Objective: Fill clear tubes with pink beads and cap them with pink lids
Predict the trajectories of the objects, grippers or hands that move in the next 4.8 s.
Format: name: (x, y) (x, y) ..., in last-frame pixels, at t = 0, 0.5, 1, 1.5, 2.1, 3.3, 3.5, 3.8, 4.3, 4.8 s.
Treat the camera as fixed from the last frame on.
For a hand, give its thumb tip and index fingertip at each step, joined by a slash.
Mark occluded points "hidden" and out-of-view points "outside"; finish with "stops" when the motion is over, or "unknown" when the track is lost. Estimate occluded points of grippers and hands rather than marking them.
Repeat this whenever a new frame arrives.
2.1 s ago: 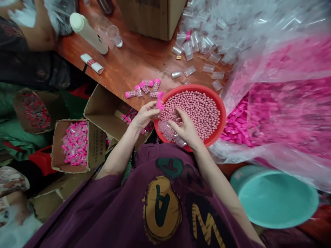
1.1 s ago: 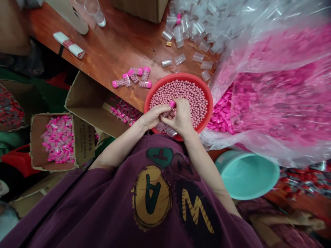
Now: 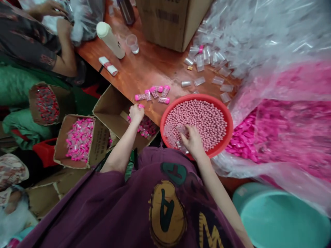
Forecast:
clear plastic tube: (183, 131) (185, 124) (181, 122) (188, 127) (200, 130) (197, 134) (196, 134) (195, 134) (196, 137) (193, 135)
pink lid: hidden hidden hidden (244, 140) (215, 130) (202, 130) (202, 130) (200, 134) (200, 131) (196, 130)
left hand: (143, 105)/(142, 103) (183, 128)/(188, 118) (182, 122)/(182, 123) (190, 132)/(193, 129) (202, 135)/(205, 132) (203, 130)/(204, 131) (203, 129)/(203, 131) (204, 135)/(202, 135) (202, 130)/(201, 135) (200, 132)/(199, 134)
right hand: (180, 131)/(181, 124) (185, 130)/(186, 121) (199, 134)/(196, 127) (238, 139)/(239, 137) (225, 131)/(220, 126) (209, 133)/(201, 130) (204, 136)/(201, 127) (206, 135)/(210, 129) (187, 137)/(200, 125) (186, 136)/(198, 124)

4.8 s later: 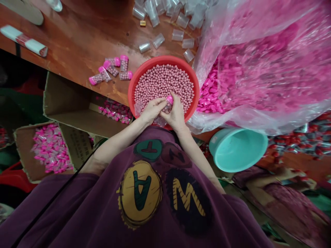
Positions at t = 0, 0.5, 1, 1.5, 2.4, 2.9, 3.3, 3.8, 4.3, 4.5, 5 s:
clear plastic tube: (168, 106) (167, 108) (114, 68) stops
pink lid: (170, 100) (168, 101) (117, 61) (118, 66) stops
clear plastic tube: hidden hidden (141, 104) (160, 98) (172, 96) (176, 97) (174, 96) (172, 97) (170, 99) (173, 100) (168, 101)
pink lid: hidden hidden hidden hidden (208, 90) (202, 90) (194, 89) (180, 88) (175, 94) (177, 95) (173, 98)
left hand: (171, 101)/(171, 103) (169, 102)/(170, 104) (134, 73)/(131, 66) (163, 103)/(163, 100) (173, 103)/(176, 96) (177, 101)/(179, 94) (176, 94)/(177, 94) (176, 95)/(175, 93) (178, 97)/(177, 96) (179, 98)/(179, 98) (174, 106)/(175, 98)
right hand: (161, 110)/(169, 93) (158, 109)/(165, 98) (143, 108)/(135, 100) (158, 104)/(159, 95) (204, 92)/(208, 87) unknown

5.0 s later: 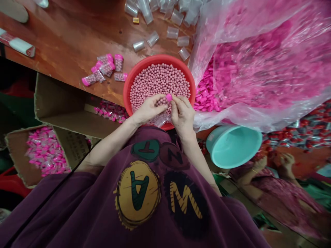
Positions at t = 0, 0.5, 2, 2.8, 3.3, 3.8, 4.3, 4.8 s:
left hand: (170, 106)/(171, 98) (170, 105)/(169, 99) (165, 110)/(165, 104) (170, 108)/(167, 103) (172, 107)/(165, 105) (172, 109)/(167, 106) (169, 106)/(169, 102) (167, 104)/(163, 102)
right hand: (172, 102)/(166, 95) (171, 106)/(163, 97) (167, 102)/(164, 98) (174, 103)/(171, 95) (171, 104)/(168, 95) (171, 104)/(167, 97) (161, 114)/(166, 94) (157, 104)/(159, 97)

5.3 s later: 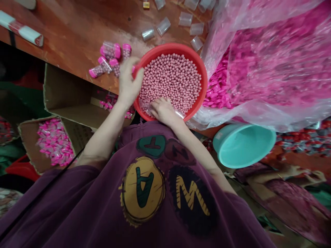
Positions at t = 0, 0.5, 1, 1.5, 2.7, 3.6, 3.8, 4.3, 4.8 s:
clear plastic tube: (151, 110) (167, 89) (166, 86) (169, 83) (172, 94) (174, 97) (174, 97) (171, 97) (172, 99)
pink lid: hidden hidden hidden (218, 93) (179, 86) (179, 91) (179, 91) (176, 92) (176, 94)
left hand: (141, 71)/(139, 63) (170, 92)/(170, 87) (172, 88)/(174, 84) (168, 91)/(173, 90) (173, 96)/(182, 87) (179, 94)/(179, 90) (180, 94)/(179, 90) (177, 93)/(177, 90) (177, 98)/(175, 95)
right hand: (152, 109)/(151, 107) (171, 93)/(169, 90) (179, 86)/(176, 92) (215, 92)/(215, 95) (182, 88)/(179, 84) (184, 92)/(179, 93) (184, 92)/(179, 92) (181, 96)/(174, 91) (174, 99)/(176, 91)

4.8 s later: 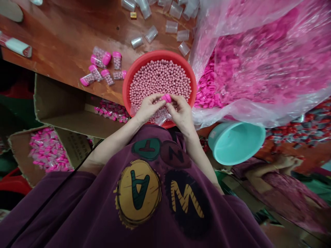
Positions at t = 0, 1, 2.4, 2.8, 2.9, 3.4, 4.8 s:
clear plastic tube: (163, 103) (95, 59) (107, 68) stops
pink lid: (167, 98) (96, 51) (100, 67) stops
clear plastic tube: hidden (145, 111) (170, 95) (172, 99) (171, 100) (156, 98) (161, 100)
pink lid: hidden hidden (202, 91) (222, 92) (215, 91) (163, 91) (164, 94)
left hand: (168, 102)/(167, 99) (102, 52)/(92, 43) (172, 101)/(174, 94) (173, 97)/(178, 95) (173, 90)/(177, 95) (157, 85)/(161, 94) (167, 96)/(166, 97)
right hand: (165, 103)/(167, 94) (144, 110)/(142, 104) (197, 94)/(198, 91) (218, 90)/(217, 93) (211, 88)/(209, 91) (170, 95)/(170, 88) (168, 97)/(161, 93)

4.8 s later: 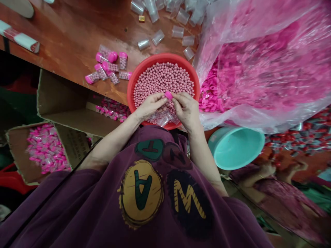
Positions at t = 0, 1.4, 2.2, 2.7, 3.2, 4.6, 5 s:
pink lid: (169, 95) (168, 102) (169, 101) (169, 100) (167, 104) (166, 99) (166, 103)
left hand: (172, 98)/(170, 99) (169, 111)/(168, 107) (170, 107)/(171, 103) (171, 109)/(170, 103) (170, 113)/(169, 108) (170, 103)/(170, 103) (170, 102)/(168, 105)
right hand: (172, 99)/(166, 94) (174, 108)/(168, 99) (174, 102)/(172, 98) (171, 104)/(167, 98) (170, 107)/(164, 103) (160, 111)/(166, 96) (158, 110)/(163, 100)

